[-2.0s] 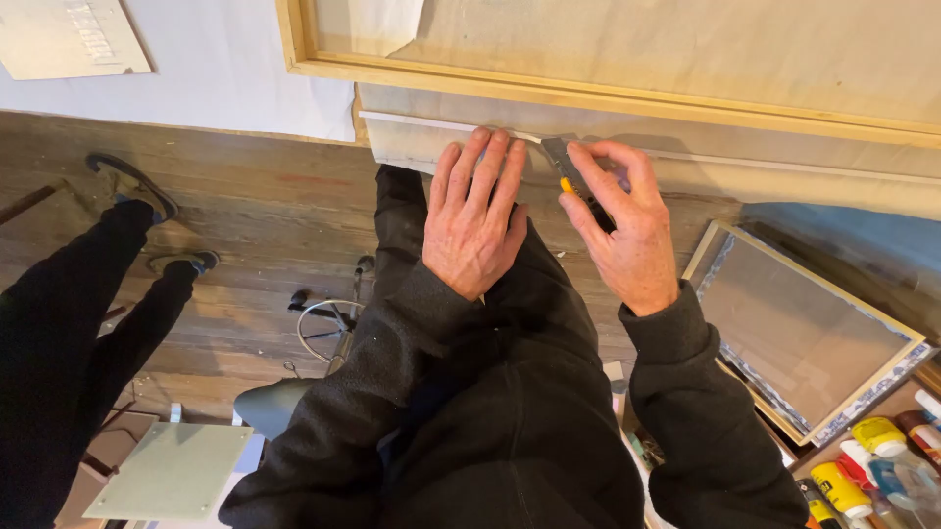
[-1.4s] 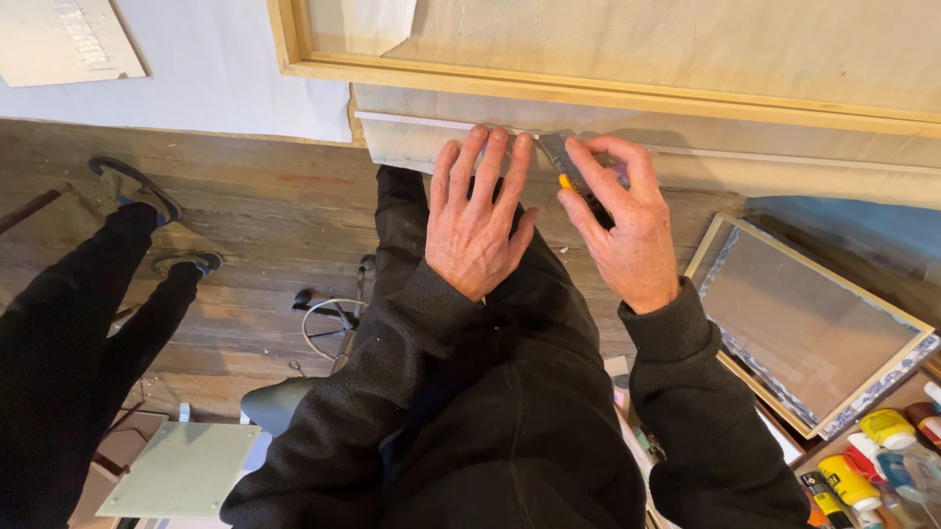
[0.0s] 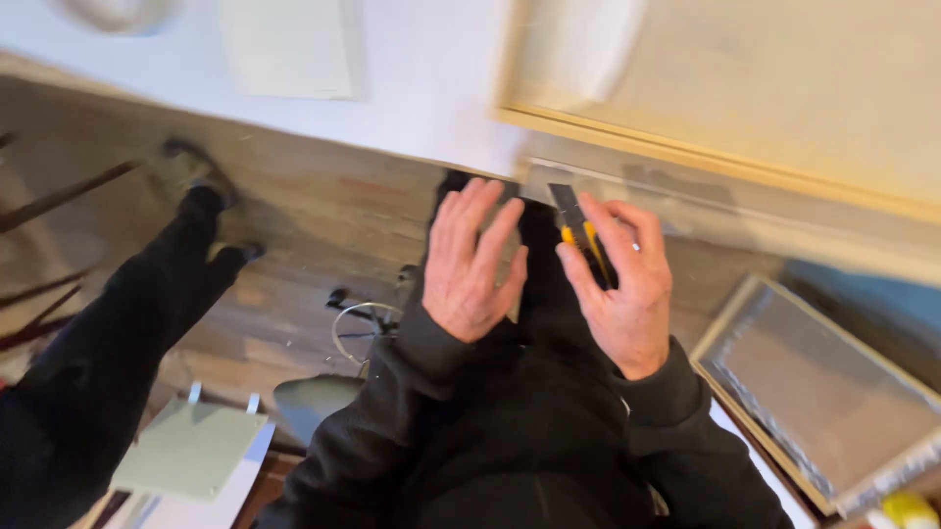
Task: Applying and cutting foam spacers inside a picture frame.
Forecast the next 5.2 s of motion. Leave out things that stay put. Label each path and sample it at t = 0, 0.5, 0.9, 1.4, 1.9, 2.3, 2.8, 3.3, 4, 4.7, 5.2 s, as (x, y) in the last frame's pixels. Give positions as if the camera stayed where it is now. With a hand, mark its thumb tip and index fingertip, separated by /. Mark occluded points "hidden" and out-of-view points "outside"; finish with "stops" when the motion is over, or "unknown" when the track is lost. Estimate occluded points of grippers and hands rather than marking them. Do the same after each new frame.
yellow and black utility knife: (584, 242) (348, 184) (341, 179) (340, 173) (339, 173) (336, 174) (337, 181) (340, 187) (474, 247) (861, 320) (868, 269)
small piece of double-sided tape: hidden hidden hidden hidden hidden hidden (286, 135) (286, 144) (423, 205) (827, 261) (837, 216)
left hand: (524, 243)/(521, 198) (357, 203)/(326, 148) (352, 197)/(319, 137) (350, 197)/(312, 137) (344, 195)/(299, 134) (334, 195)/(293, 135) (327, 198)/(297, 140) (327, 200)/(298, 146) (345, 203)/(290, 147) (734, 282)/(780, 241) (751, 264)/(799, 219)
right hand: (560, 246)/(581, 197) (336, 179)/(313, 131) (331, 177)/(310, 129) (330, 174)/(306, 130) (329, 171)/(304, 131) (326, 175)/(305, 136) (329, 185)/(305, 142) (330, 190)/(307, 148) (453, 256)/(458, 210) (832, 311)/(863, 281) (838, 266)/(870, 232)

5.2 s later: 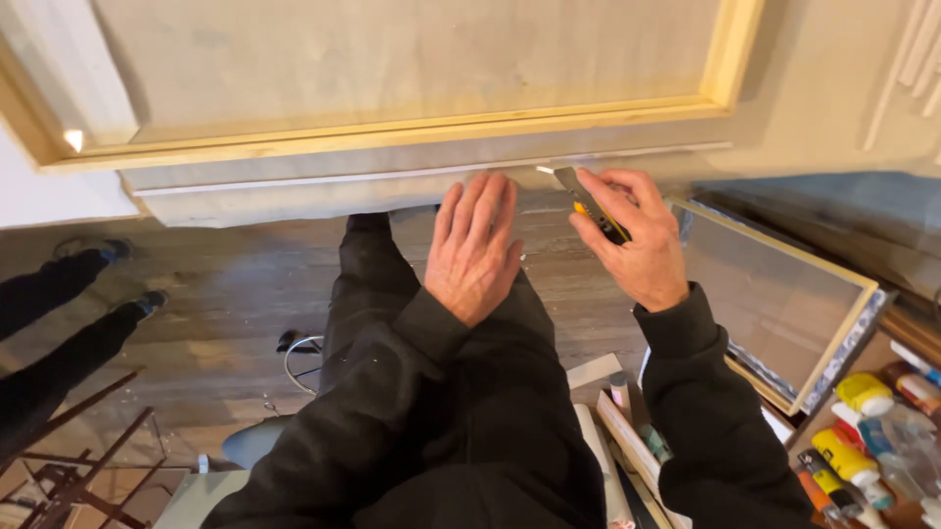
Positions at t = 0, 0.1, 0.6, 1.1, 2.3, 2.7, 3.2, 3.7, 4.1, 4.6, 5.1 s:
yellow and black utility knife: (595, 212) (589, 208) (581, 203) (579, 204) (572, 204) (572, 206) (586, 209) (482, 253) (118, 321) (40, 307) (24, 309)
small piece of double-sided tape: (545, 169) (539, 167) (528, 165) (522, 164) (521, 163) hidden hidden hidden hidden hidden hidden
left hand: (516, 236)/(512, 184) (517, 235)/(511, 184) (513, 229)/(514, 177) (509, 225)/(509, 169) (521, 229)/(517, 164) (522, 227)/(518, 164) (519, 227)/(526, 164) (444, 278)/(419, 228) (128, 330)/(66, 309) (102, 315)/(12, 283) (95, 313)/(0, 279)
right hand: (572, 217)/(578, 175) (566, 214)/(571, 173) (557, 208)/(558, 169) (553, 205)/(553, 165) (548, 204)/(548, 166) (550, 205)/(547, 165) (569, 208)/(567, 167) (463, 257)/(462, 206) (114, 330)/(69, 287) (48, 307)/outside (29, 311)/outside

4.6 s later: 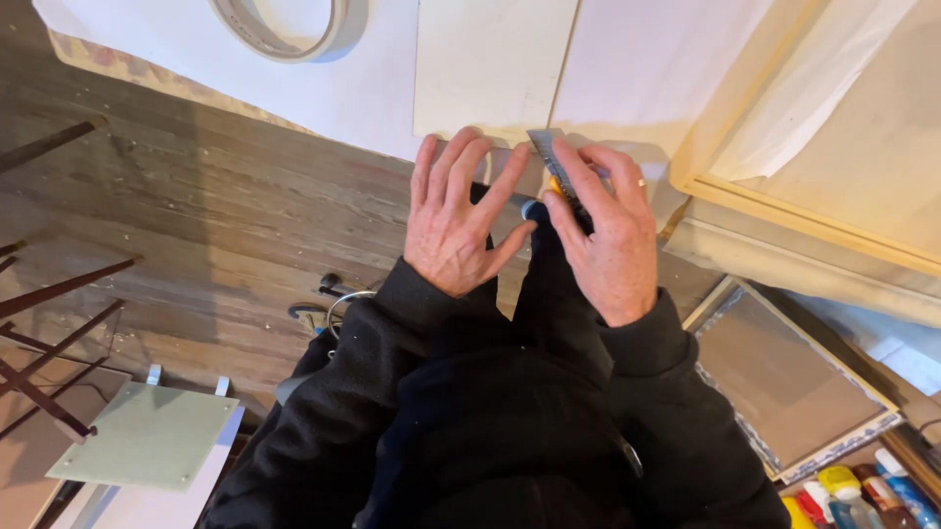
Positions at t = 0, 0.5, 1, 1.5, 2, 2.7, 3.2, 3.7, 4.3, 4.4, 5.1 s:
yellow and black utility knife: (568, 194) (551, 187) (556, 186) (553, 187) (549, 184) (546, 189) (538, 187) (538, 190) (643, 260) (707, 306) (895, 390)
small piece of double-sided tape: hidden hidden hidden hidden hidden hidden hidden (489, 137) (601, 211) (666, 254) (870, 337)
left hand: (538, 214)/(530, 151) (535, 209)/(524, 140) (535, 214)/(523, 142) (529, 206)/(510, 139) (525, 203)/(506, 138) (524, 214)/(503, 143) (528, 213)/(494, 144) (526, 217)/(494, 148) (531, 227)/(503, 164) (561, 249)/(542, 194) (802, 345)/(847, 309)
right hand: (547, 191)/(552, 139) (529, 186)/(535, 136) (537, 183)/(536, 134) (535, 186)/(532, 141) (529, 185)/(526, 140) (527, 190)/(525, 146) (519, 183)/(512, 142) (523, 186)/(515, 145) (621, 269)/(635, 219) (684, 307)/(700, 263) (872, 382)/(897, 354)

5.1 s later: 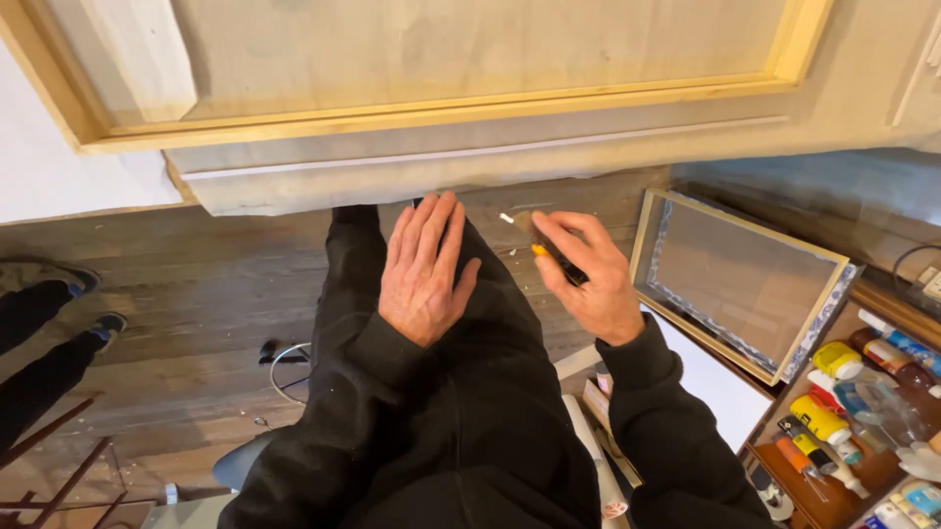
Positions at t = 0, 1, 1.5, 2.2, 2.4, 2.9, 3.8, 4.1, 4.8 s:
yellow and black utility knife: (557, 254) (524, 210) (510, 211) stops
small piece of double-sided tape: (506, 217) (483, 172) (469, 171) stops
left hand: (479, 253)/(462, 204) (473, 241)/(458, 191) (471, 226)/(460, 179) (468, 225)/(463, 176) (467, 225)/(463, 175) (467, 226)/(463, 174) (472, 227)/(469, 176) stops
right hand: (537, 258)/(536, 220) (511, 218)/(503, 182) (500, 213)/(489, 181) stops

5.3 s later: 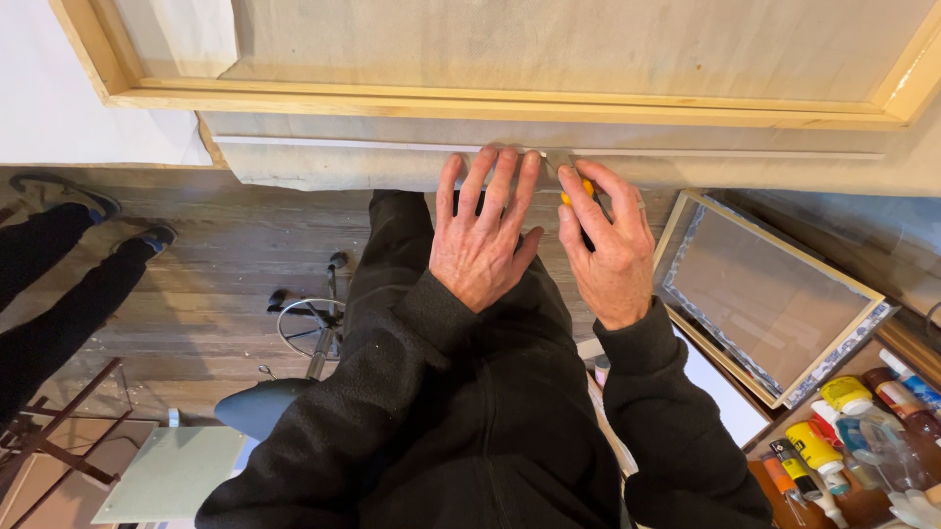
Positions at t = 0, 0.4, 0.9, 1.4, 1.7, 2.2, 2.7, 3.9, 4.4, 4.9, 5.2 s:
yellow and black utility knife: (578, 198) (579, 199) (607, 205) (734, 236) outside outside stops
left hand: (535, 218)/(538, 155) (536, 213)/(541, 153) (529, 204)/(545, 150) (533, 213)/(536, 158) (542, 221)/(540, 155) (628, 223)/(668, 151) (626, 226)/(664, 153) (615, 204)/(664, 158) (564, 227)/(578, 183) (507, 211)/(515, 149) (499, 213)/(512, 150)
right hand: (562, 200)/(556, 165) (564, 201)/(560, 167) (592, 203)/(592, 163) (720, 217)/(744, 189) outside (868, 170)/(869, 159) (833, 146)/(825, 151) (707, 146)/(699, 146) (614, 152)/(606, 151) (564, 142)/(560, 145) (545, 148)/(543, 144)

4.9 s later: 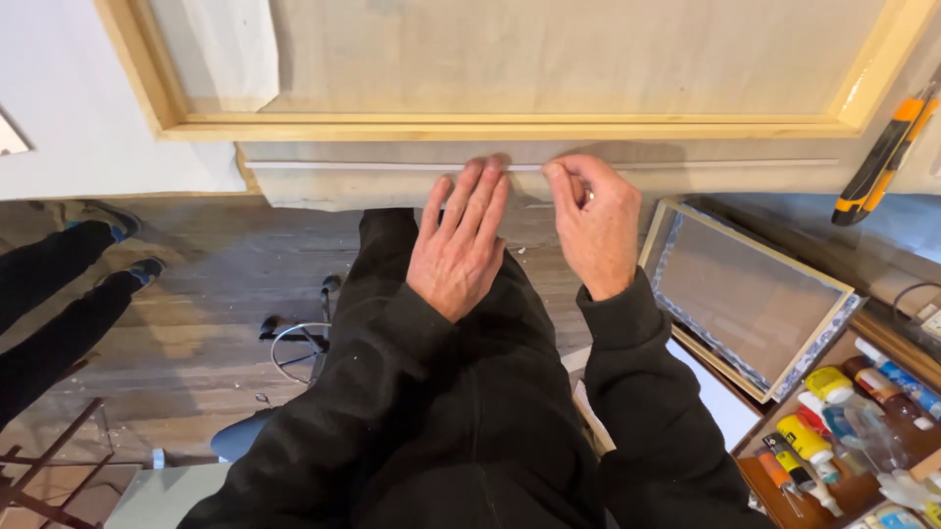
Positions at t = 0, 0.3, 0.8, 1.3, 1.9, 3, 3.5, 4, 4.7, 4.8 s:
long white foam spacer strip: (532, 168) (532, 168) (532, 168) (532, 168) (562, 150) (480, 137) (513, 108) (494, 122) (477, 119) (479, 121)
left hand: (500, 232)/(506, 174) (492, 234)/(502, 176) (508, 223)/(498, 188) (497, 236)/(505, 177) (630, 150)/(655, 142) (370, 182)/(410, 129) (364, 103)/(383, 90) (348, 112)/(371, 102) (357, 132)/(366, 99) (357, 135)/(367, 101)
right hand: (550, 167)/(547, 170) (534, 173)/(532, 170) (413, 165)/(411, 165) (543, 187)/(539, 183) (685, 202)/(675, 201) (714, 140)/(712, 120) (690, 124)/(687, 114) (686, 137)/(682, 130) (691, 128)/(689, 118) (692, 130)/(690, 120)

